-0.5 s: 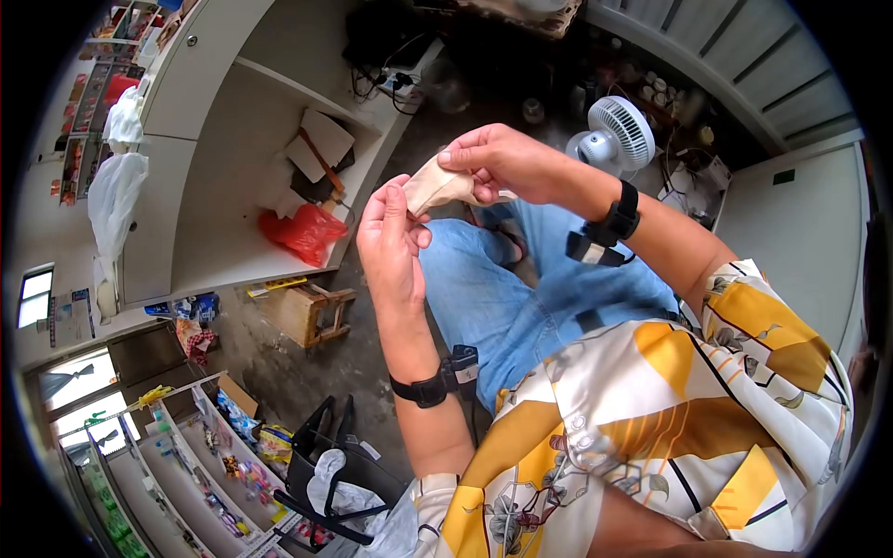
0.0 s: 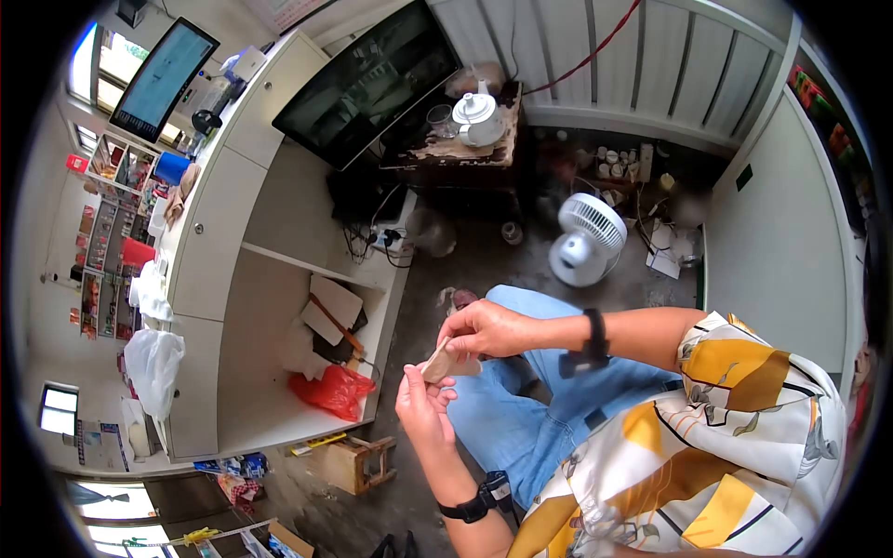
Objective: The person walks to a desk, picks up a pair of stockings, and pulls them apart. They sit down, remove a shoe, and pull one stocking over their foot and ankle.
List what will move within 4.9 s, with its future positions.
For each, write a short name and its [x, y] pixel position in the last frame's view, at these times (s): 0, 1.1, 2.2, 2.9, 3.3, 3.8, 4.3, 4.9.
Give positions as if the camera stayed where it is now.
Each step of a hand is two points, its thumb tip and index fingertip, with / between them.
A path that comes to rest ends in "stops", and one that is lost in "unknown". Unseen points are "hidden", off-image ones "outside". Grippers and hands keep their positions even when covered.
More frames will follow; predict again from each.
beige stocking: [446, 364] [458, 367] [463, 374] [467, 375] [494, 396] [434, 430] [366, 432] [342, 389]
left hand: [406, 367]/[429, 363] [438, 368]/[447, 368] [465, 372]/[453, 370] [453, 389]/[426, 377] [493, 405]/[473, 398] [388, 440]/[361, 434] [319, 449]/[303, 436] [305, 392]/[297, 392]
right hand: [448, 349]/[442, 348] [460, 370]/[458, 365] [470, 368]/[466, 367] [481, 359]/[478, 342] [508, 388]/[493, 371] [483, 399]/[455, 371] [369, 411]/[356, 397] [336, 386]/[337, 387]

